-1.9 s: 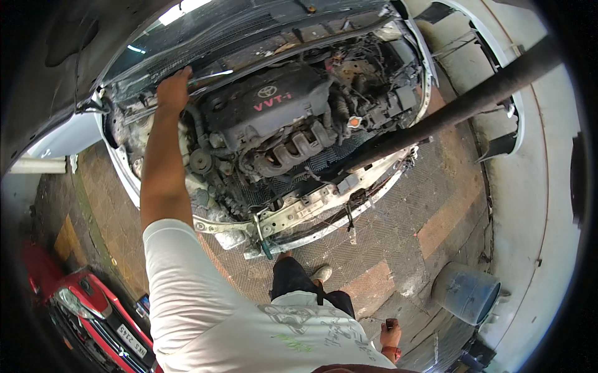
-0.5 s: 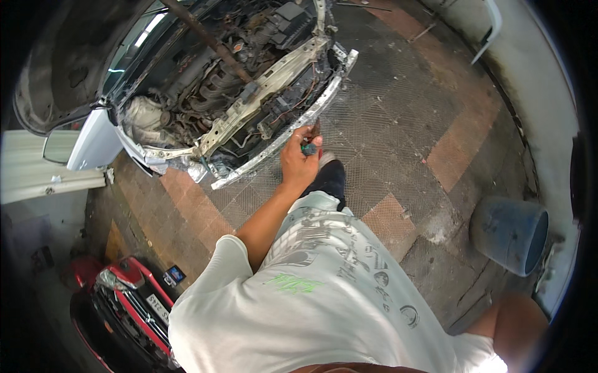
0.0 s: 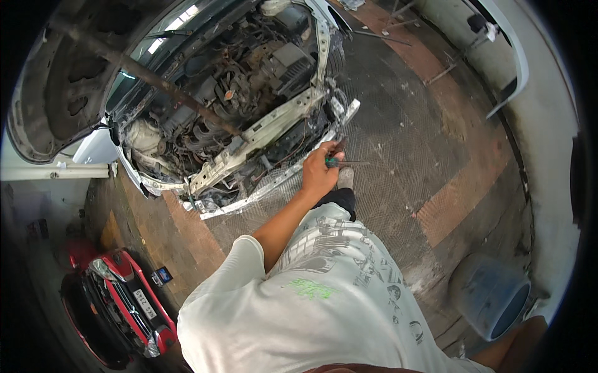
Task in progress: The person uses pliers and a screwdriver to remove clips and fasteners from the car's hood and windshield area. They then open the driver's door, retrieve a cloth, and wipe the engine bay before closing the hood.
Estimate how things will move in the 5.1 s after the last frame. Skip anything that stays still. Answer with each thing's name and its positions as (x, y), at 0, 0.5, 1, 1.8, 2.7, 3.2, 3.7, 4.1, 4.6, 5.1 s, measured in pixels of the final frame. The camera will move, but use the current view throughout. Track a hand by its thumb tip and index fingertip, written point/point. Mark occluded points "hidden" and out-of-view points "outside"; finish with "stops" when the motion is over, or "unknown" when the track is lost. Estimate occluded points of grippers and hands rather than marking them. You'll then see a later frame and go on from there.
green-handled screwdriver: (334, 161) (361, 94) (350, 98) (319, 96) (321, 33) (304, 8) (289, 4) (270, 12) (254, 0) outside
red-handled needle-nose pliers: (337, 148) (357, 82) (361, 94) (333, 87) (338, 20) outside outside (272, 17) (256, 10) (240, 17)
small black washer nozzle: hidden hidden hidden outside (328, 16) hidden hidden hidden hidden hidden
left hand: (339, 161)/(333, 150) (362, 85)/(352, 79) (356, 89)/(349, 94) (326, 86)/(326, 94) (327, 20)/(328, 27) (308, 5)/(307, 6) (294, 1)/(294, 1) (279, 11)/(277, 15) (263, 5)/(256, 9) (250, 14)/(234, 21)

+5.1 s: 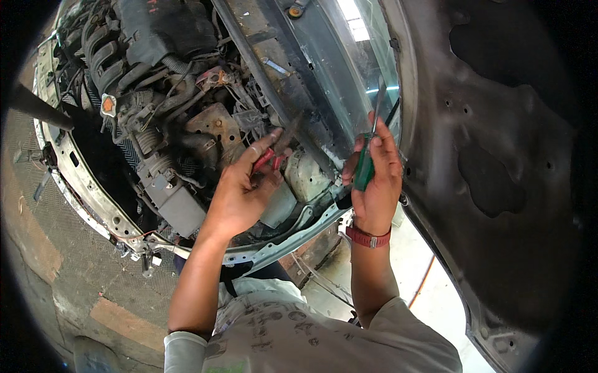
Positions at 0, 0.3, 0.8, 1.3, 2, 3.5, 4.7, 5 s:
green-handled screwdriver: (371, 140) (386, 106) (393, 97) (382, 87) (407, 82) (407, 82) (327, 145) (338, 93)
red-handled needle-nose pliers: (276, 149) (285, 119) (346, 54) (370, 46) (372, 48) (373, 57) (337, 107) (362, 124)
left hand: (275, 174)/(272, 131) (293, 135)/(290, 104) (373, 57)/(364, 53) (389, 41)/(390, 45) (389, 42)/(393, 46) (389, 42)/(389, 47) (337, 99)/(352, 107) (345, 108)/(350, 103)
right hand: (379, 138)/(372, 117) (396, 105)/(382, 88) (399, 98)/(395, 82) (388, 86)/(392, 74) (424, 89)/(412, 70) (423, 86)/(411, 73) (339, 119)/(338, 111) (377, 126)/(361, 114)

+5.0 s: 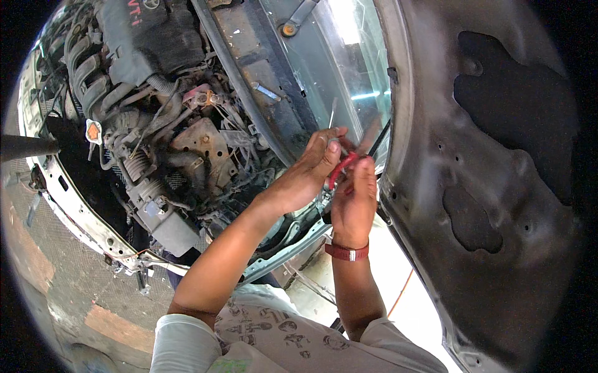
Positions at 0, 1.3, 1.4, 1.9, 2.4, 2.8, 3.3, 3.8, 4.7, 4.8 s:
green-handled screwdriver: (330, 126) (371, 29) (373, 28) (367, 43) (382, 38) (386, 41) (379, 40) (370, 29) (373, 13) (373, 12)
red-handled needle-nose pliers: (352, 159) (350, 173) (351, 175) (380, 127) (383, 119) (380, 114) (397, 113) (372, 110) (399, 114) (409, 110)
left hand: (336, 145)/(340, 134) (355, 23)/(367, 10) (355, 19)/(366, 8) (350, 41)/(356, 32) (364, 32)/(371, 27) (370, 29)/(379, 27) (366, 30)/(374, 29) (360, 29)/(372, 27) (367, 31)/(379, 35) (368, 31)/(377, 35)
right hand: (366, 162)/(351, 148) (358, 179)/(348, 178) (360, 180)/(349, 178) (386, 135)/(375, 123) (386, 116)/(381, 111) (371, 107)/(385, 105) (407, 99)/(399, 98) (383, 98)/(372, 98) (404, 99)/(400, 87) (412, 101)/(411, 87)

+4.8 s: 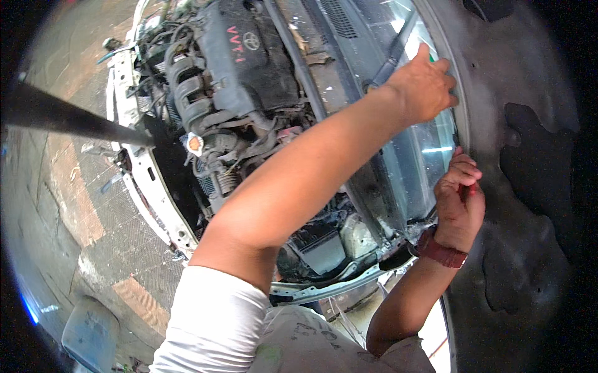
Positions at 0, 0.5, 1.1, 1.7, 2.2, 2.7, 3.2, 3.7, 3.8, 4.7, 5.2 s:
green-handled screwdriver: (441, 79) (440, 103) (434, 135) (443, 134) (451, 135) (452, 122) (453, 134) (448, 129) (448, 130) (451, 152) (417, 127)
red-handled needle-nose pliers: (465, 175) (416, 190) (411, 224) (445, 177) (458, 180) (439, 179) (444, 189) (448, 183) (449, 177) (450, 179) (420, 187)
left hand: (436, 99)/(445, 101) (429, 106)/(445, 102) (418, 125)/(422, 116) (415, 125)/(418, 116) (415, 121)/(422, 115) (420, 112)/(427, 106) (423, 111)/(438, 109) (429, 108)/(445, 109) (429, 106)/(442, 106) (420, 117)/(432, 112) (385, 91)/(384, 81)
right hand: (468, 167)/(469, 153) (426, 180)/(422, 170) (422, 219)/(414, 207) (451, 171)/(441, 157) (457, 162)/(451, 150) (442, 166)/(437, 156) (435, 185)/(439, 174) (442, 168)/(447, 158) (444, 168)/(443, 157) (439, 165)/(439, 152) (409, 173)/(417, 160)

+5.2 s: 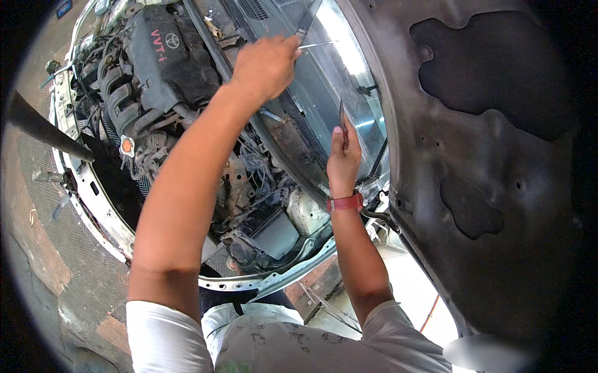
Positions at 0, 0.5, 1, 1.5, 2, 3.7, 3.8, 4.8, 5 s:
green-handled screwdriver: (301, 48) (222, 220) (303, 186) (327, 196) (332, 200) stops
red-handled needle-nose pliers: (343, 129) (281, 203) (309, 191) (328, 192) (333, 197) stops
small black washer nozzle: (365, 90) (365, 90) (365, 90) (365, 90) (365, 90) (357, 98) (358, 100) (356, 87) (363, 94)
left hand: (294, 55)/(293, 47) (226, 215)/(229, 198) (262, 241)/(264, 215) (228, 245)/(235, 229) (245, 224)/(251, 205) (353, 95)/(351, 107) (355, 96)/(356, 114) (358, 88)/(349, 92) (359, 89)/(349, 90)
right hand: (337, 130)/(343, 118) (277, 206)/(280, 193) (301, 190)/(310, 174) (322, 190)/(331, 178) (352, 86)/(348, 79) (367, 93)/(355, 89) (368, 94)/(354, 91) (364, 82)/(353, 80) (366, 85)/(355, 82)

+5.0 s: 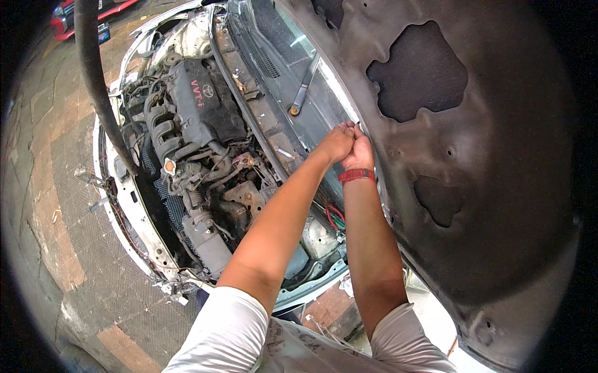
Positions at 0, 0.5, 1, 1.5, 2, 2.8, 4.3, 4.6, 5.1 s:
small black washer nozzle: (352, 130) (348, 123) (347, 127) (344, 128) (345, 131) (346, 127) (276, 319) (292, 325) (303, 347)
left hand: (349, 126)/(345, 130) (346, 119)/(343, 130) (347, 125)/(345, 132) (344, 126)/(337, 137) (344, 135)/(336, 140) (215, 241)/(221, 252) (280, 338)/(270, 319) (262, 355)/(258, 340) (201, 368)/(194, 352)
right hand: (357, 123)/(348, 121) (351, 120)/(343, 120) (353, 121)/(343, 122) (349, 121)/(344, 124) (348, 121)/(344, 123) (352, 118)/(344, 116) (280, 304)/(266, 308) (299, 314)/(288, 316) (306, 337)/(300, 336)

